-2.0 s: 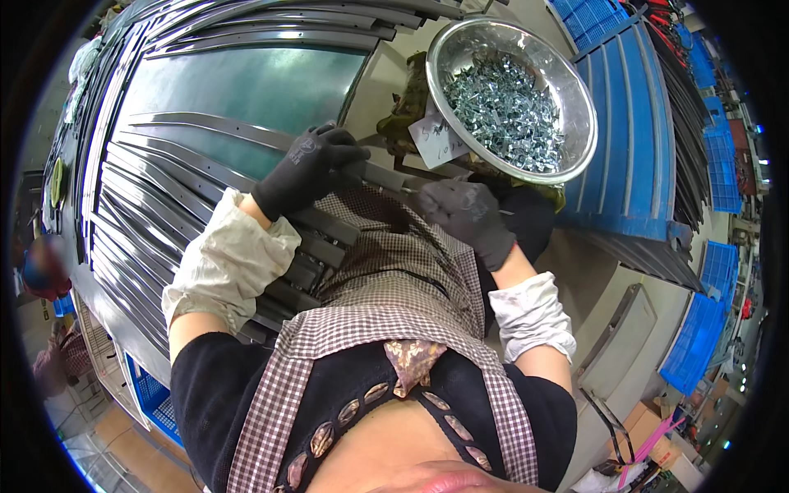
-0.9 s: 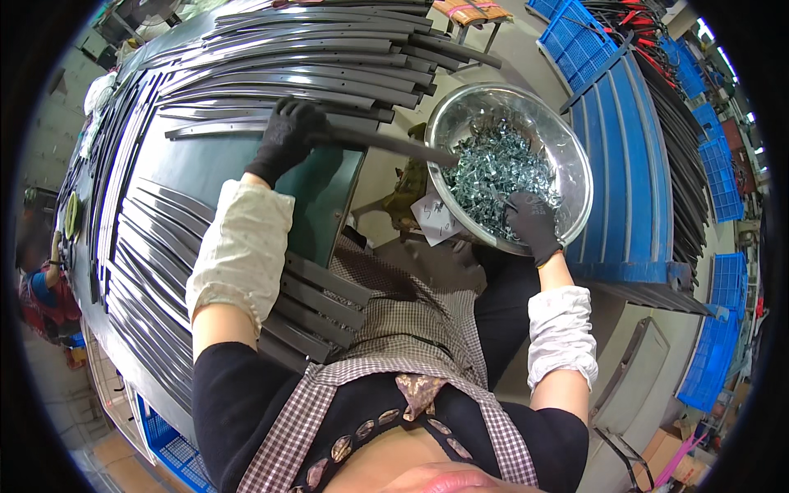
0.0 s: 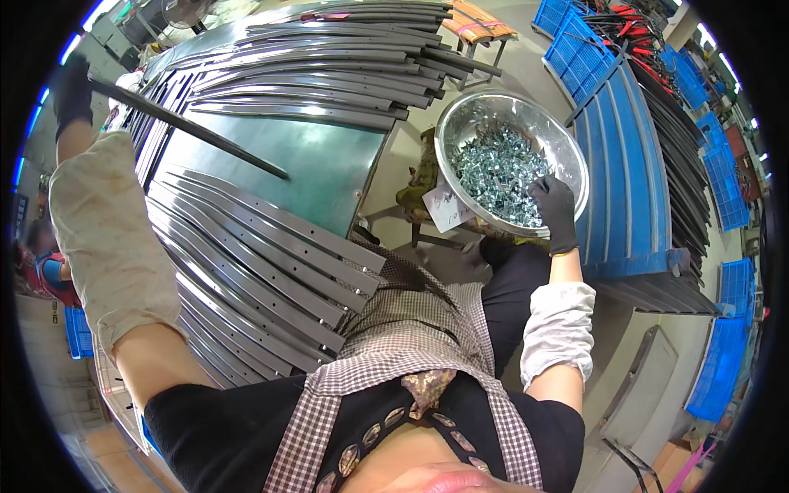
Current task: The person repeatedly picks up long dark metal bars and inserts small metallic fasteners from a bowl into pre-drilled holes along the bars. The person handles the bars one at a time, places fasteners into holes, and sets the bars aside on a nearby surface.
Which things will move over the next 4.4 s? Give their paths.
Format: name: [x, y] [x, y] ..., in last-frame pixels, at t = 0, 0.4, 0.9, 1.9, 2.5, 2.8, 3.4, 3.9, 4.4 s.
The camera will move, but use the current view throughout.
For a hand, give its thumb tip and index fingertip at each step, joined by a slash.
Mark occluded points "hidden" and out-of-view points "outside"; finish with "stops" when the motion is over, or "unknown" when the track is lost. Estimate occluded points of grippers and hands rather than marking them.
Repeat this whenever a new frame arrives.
long curved dark metal bar: [173, 120] [240, 159] [297, 183] [314, 185] [309, 188] [309, 188] [294, 184] [254, 236] [260, 229]
thin flat metal insertion tool: hidden hidden hidden [436, 250] [437, 229] [439, 245] hidden hidden hidden
left hand: [83, 53]/[83, 57] [179, 130]/[178, 133] [243, 152]/[231, 149] [390, 243]/[411, 216] [384, 234]/[393, 207] [382, 231]/[390, 209] [354, 204]/[354, 193] [267, 205]/[257, 215] [327, 123]/[328, 103]
right hand: [533, 185]/[536, 189] [542, 199]/[542, 196] [525, 200]/[522, 201] [430, 265]/[437, 243] [440, 239]/[442, 233] [447, 254]/[448, 246] [480, 246]/[483, 243] [508, 208]/[522, 185] [516, 196]/[523, 196]

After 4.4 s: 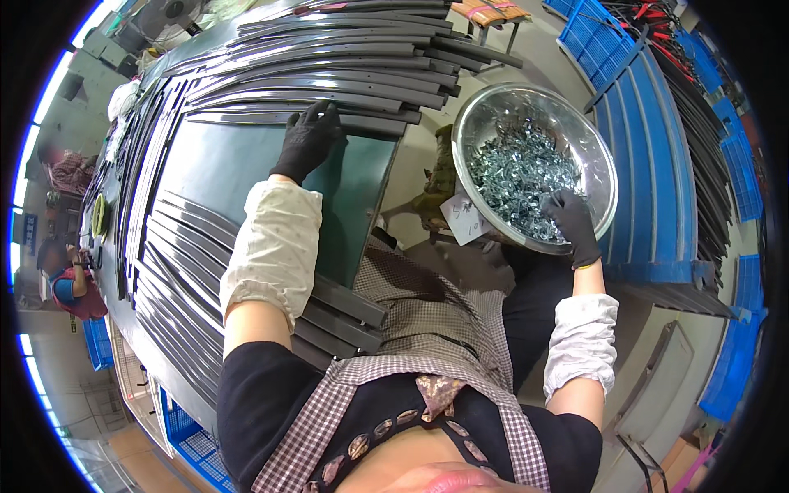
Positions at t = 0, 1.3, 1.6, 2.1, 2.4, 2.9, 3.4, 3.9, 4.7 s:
long curved dark metal bar: [292, 118] [322, 218] [326, 216] [322, 213] [320, 212] [282, 243] [283, 232] stops
long curved dark metal bar: hidden [314, 110] [314, 110] [314, 110] [314, 110] [314, 110] [310, 105] [277, 194] [292, 191]
thin flat metal insertion tool: hidden [446, 294] [453, 259] [467, 256] [461, 262] hidden hidden hidden hidden
left hand: [337, 127]/[337, 105] [416, 309]/[440, 294] [403, 253]/[415, 223] [396, 250]/[409, 223] [398, 250]/[407, 224] [350, 234]/[359, 219] [348, 127]/[353, 104] [398, 228]/[398, 204] [443, 305]/[462, 267]
right hand: [544, 205]/[551, 204] [443, 316]/[440, 286] [458, 270]/[461, 250] [476, 270]/[477, 266] [468, 273]/[468, 262] [523, 222]/[535, 212] [535, 214]/[543, 208] [560, 188]/[563, 189] [460, 278]/[458, 264]

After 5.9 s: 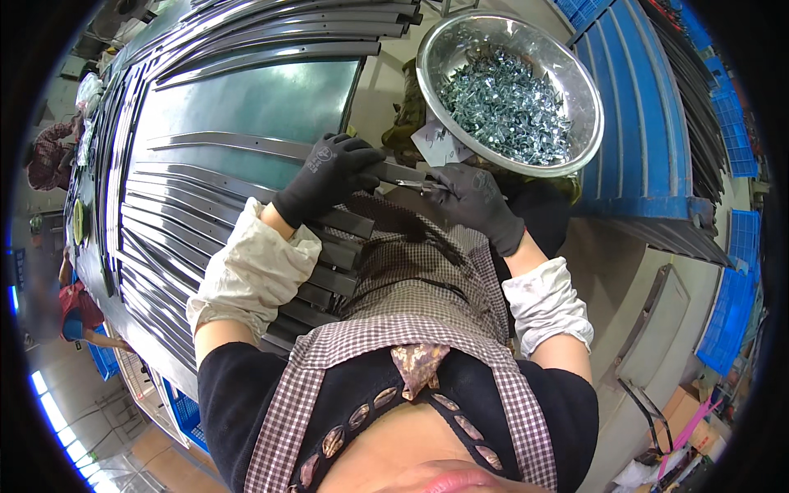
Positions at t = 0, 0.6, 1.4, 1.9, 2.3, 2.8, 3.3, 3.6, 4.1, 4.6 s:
long curved dark metal bar: [277, 147] [279, 148] [276, 152] [215, 225] [196, 264] stops
long curved dark metal bar: [265, 54] [265, 54] [265, 54] [265, 54] [260, 61] [283, 118] [286, 136] stops
thin flat metal insertion tool: [422, 185] [441, 188] [428, 188] hidden hidden hidden [424, 230] [422, 243] [426, 238] [443, 185]
left hand: [373, 183]/[381, 156] [369, 177]/[373, 151] [367, 176]/[378, 154] [330, 262]/[355, 238] [311, 67]/[311, 48] [358, 143]/[351, 124] [406, 250]/[424, 228] [392, 234]/[387, 226] [402, 215]/[387, 207] [373, 169]/[378, 141]
right hand: [425, 193]/[425, 173] [455, 199]/[453, 190] [436, 196]/[444, 189] [504, 143]/[514, 122] [503, 137]/[513, 120] [497, 134]/[512, 115] [411, 258]/[397, 213] [402, 261]/[409, 207] [424, 237]/[427, 198] [443, 192]/[443, 161]

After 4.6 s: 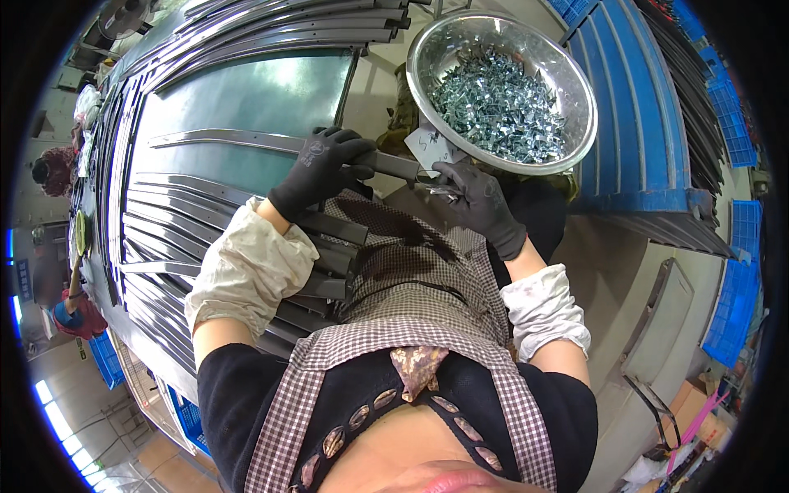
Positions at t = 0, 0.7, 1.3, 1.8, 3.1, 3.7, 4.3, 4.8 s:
long curved dark metal bar: [259, 44] [259, 44] [259, 44] [259, 44] [277, 69] [281, 160] stops
thin flat metal insertion tool: [436, 187] [439, 181] [455, 194] [467, 196] hidden hidden [426, 230] [440, 195]
left hand: [367, 174]/[371, 146] [367, 182]/[368, 157] [363, 185]/[367, 161] [358, 187]/[368, 162] [308, 81]/[309, 61] [328, 175]/[330, 146] [389, 240]/[408, 221] [379, 191]/[389, 162]
right hand: [437, 195]/[436, 164] [446, 193]/[452, 188] [433, 201]/[434, 196] [450, 195]/[454, 190] [507, 114]/[513, 119] [509, 134]/[514, 135] [409, 260]/[408, 230] [437, 211]/[440, 185]

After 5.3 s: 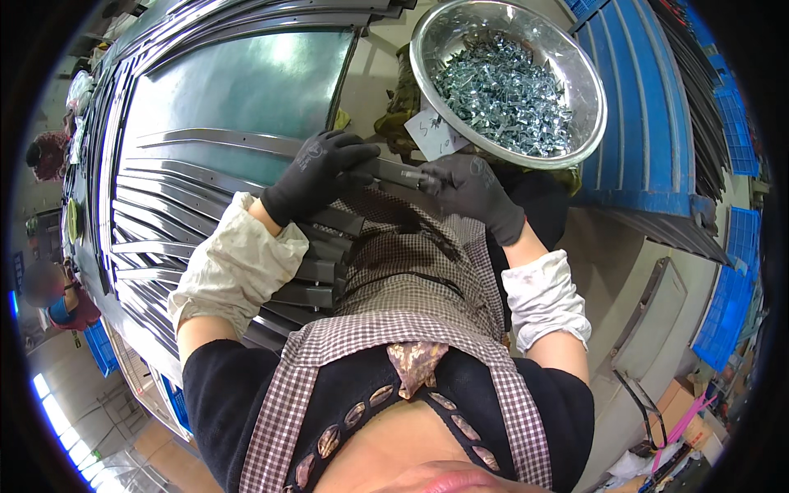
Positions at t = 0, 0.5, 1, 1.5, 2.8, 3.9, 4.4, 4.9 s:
long curved dark metal bar: [274, 145] [271, 145] [266, 149] [244, 167] hidden hidden hidden hidden
long curved dark metal bar: hidden hidden hidden hidden [243, 0] [248, 13] [272, 108] [259, 126]
thin flat metal insertion tool: [427, 179] [438, 184] [449, 186] hidden hidden hidden [521, 134] [473, 199]
left hand: [367, 179]/[375, 150] [365, 172]/[371, 144] [351, 172]/[357, 148] [289, 106]/[289, 93] outside [291, 2]/outside [331, 126]/[334, 83] [353, 144]/[353, 116]
right hand: [422, 188]/[422, 172] [450, 197]/[448, 185] [444, 187]/[451, 174] [494, 122]/[502, 109] [495, 124]/[493, 110] [512, 113]/[510, 100] [510, 130]/[508, 113] [464, 193]/[457, 179]

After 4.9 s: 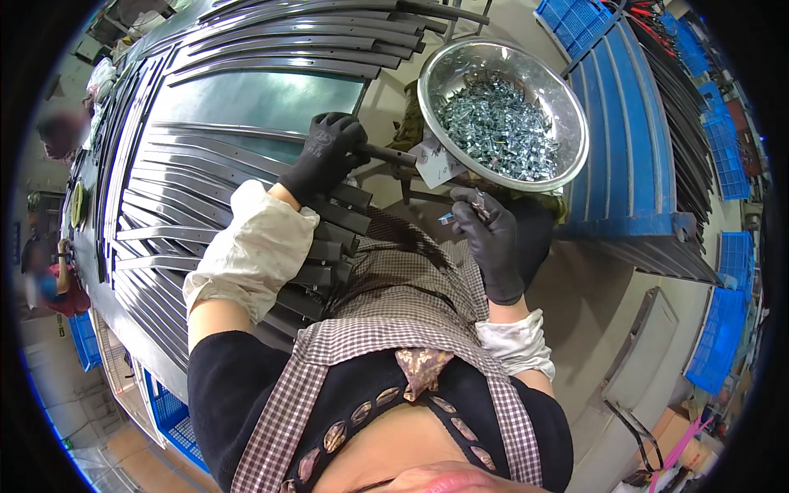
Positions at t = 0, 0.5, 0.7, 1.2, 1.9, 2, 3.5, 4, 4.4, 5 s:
long curved dark metal bar: [284, 134] [294, 133] [294, 133] [298, 132] [296, 132] [296, 130] [256, 187] hidden hidden hidden
long curved dark metal bar: [271, 67] [271, 67] [271, 67] [271, 67] [271, 67] [271, 67] [271, 67] [272, 66] [287, 117] [271, 138]
thin flat metal insertion tool: [466, 212] [446, 212] [425, 210] [431, 188] [441, 175] [442, 178] hidden hidden hidden [513, 185]
left hand: [363, 162]/[365, 137] [388, 226]/[409, 205] [384, 230]/[403, 217] [383, 182]/[400, 152] [374, 169]/[382, 143] [374, 170]/[381, 143] [239, 195]/[231, 172] [317, 82]/[318, 56] [341, 142]/[342, 124] [388, 195]/[389, 181]
right hand: [459, 206]/[453, 194] [422, 217]/[422, 190] [411, 231]/[408, 198] [428, 210]/[433, 182] [446, 187]/[445, 183] [450, 190]/[449, 186] [488, 174]/[493, 168] [512, 145]/[513, 140] [523, 127]/[524, 128] [521, 127]/[515, 122]

